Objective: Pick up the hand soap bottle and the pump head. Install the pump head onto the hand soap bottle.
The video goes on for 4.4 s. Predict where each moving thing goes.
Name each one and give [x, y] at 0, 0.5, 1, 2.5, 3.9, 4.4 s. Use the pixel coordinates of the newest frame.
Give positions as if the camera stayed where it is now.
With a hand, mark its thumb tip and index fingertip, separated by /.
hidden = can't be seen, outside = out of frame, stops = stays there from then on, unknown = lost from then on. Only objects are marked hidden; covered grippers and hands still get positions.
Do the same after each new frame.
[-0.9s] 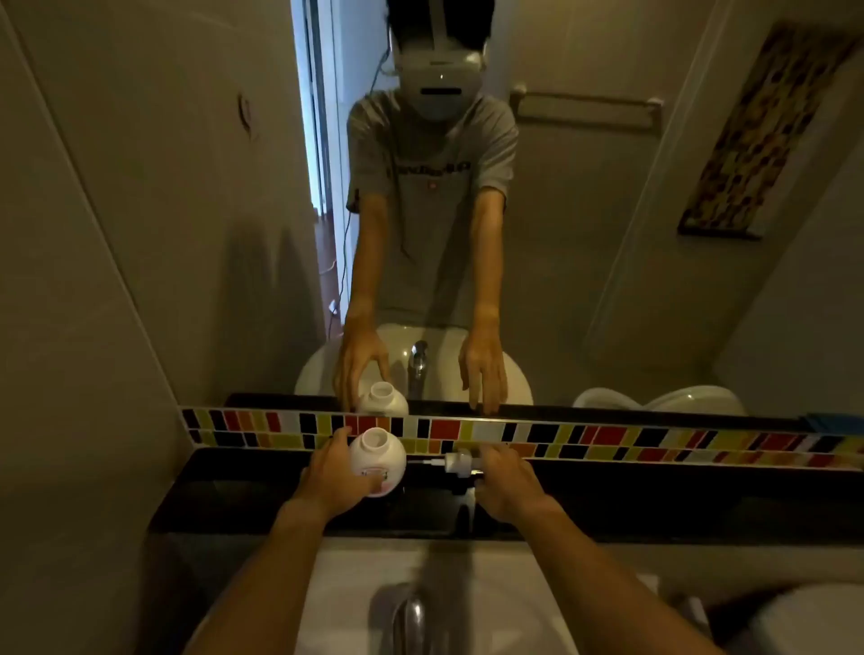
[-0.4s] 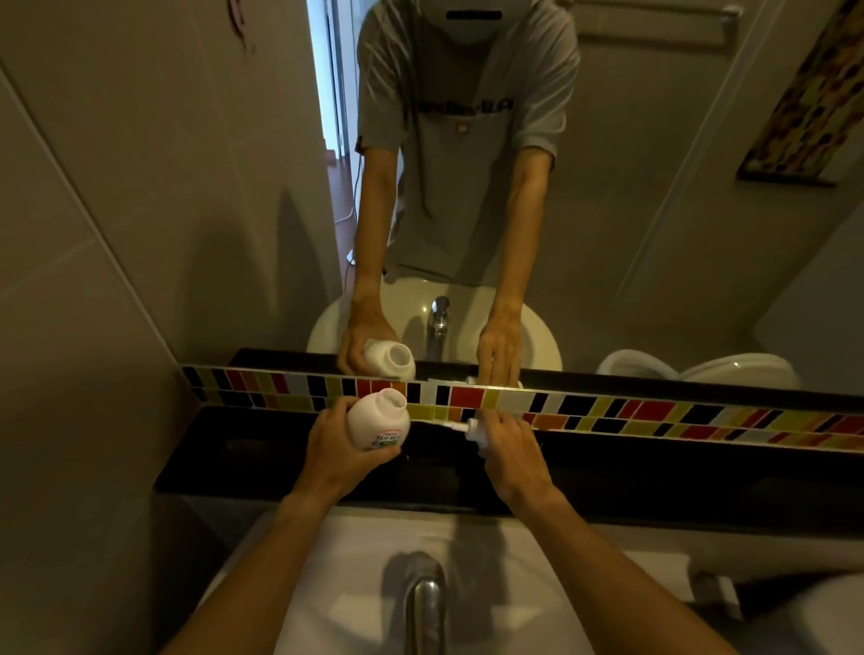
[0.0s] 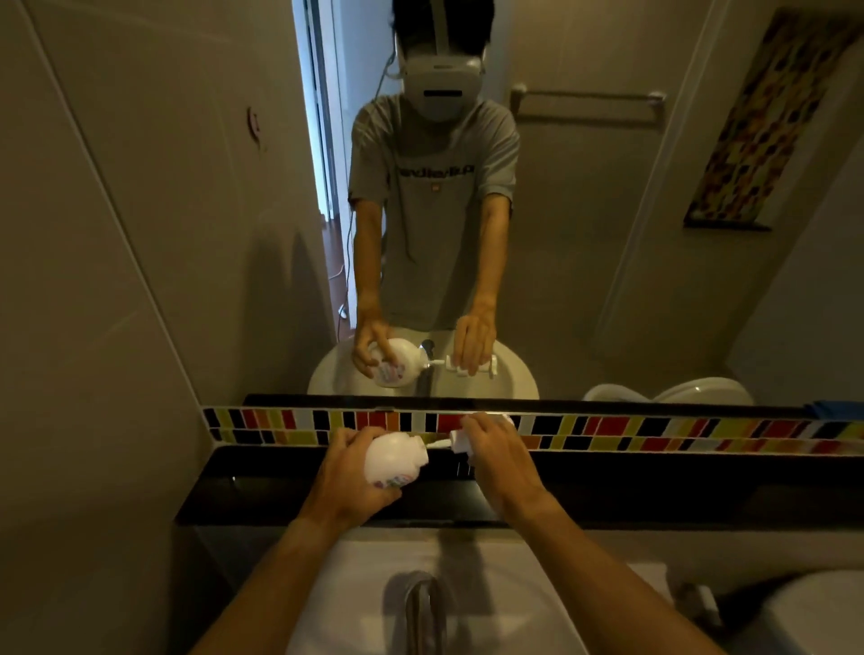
white hand soap bottle: [394, 459] [418, 464] [440, 454] [436, 409] [439, 406] [444, 422]
white pump head: [466, 440] [466, 453] [475, 379] [466, 330] [470, 332] [459, 344]
left hand: [404, 493]/[387, 436] [439, 496]/[412, 434] [456, 462]/[437, 428] [448, 413]/[434, 388] [470, 419]/[424, 373] [444, 416]/[439, 394]
right hand: [463, 457]/[456, 423] [448, 492]/[434, 429] [460, 394]/[448, 397] [467, 353]/[457, 358] [449, 351]/[446, 353] [437, 358]/[438, 370]

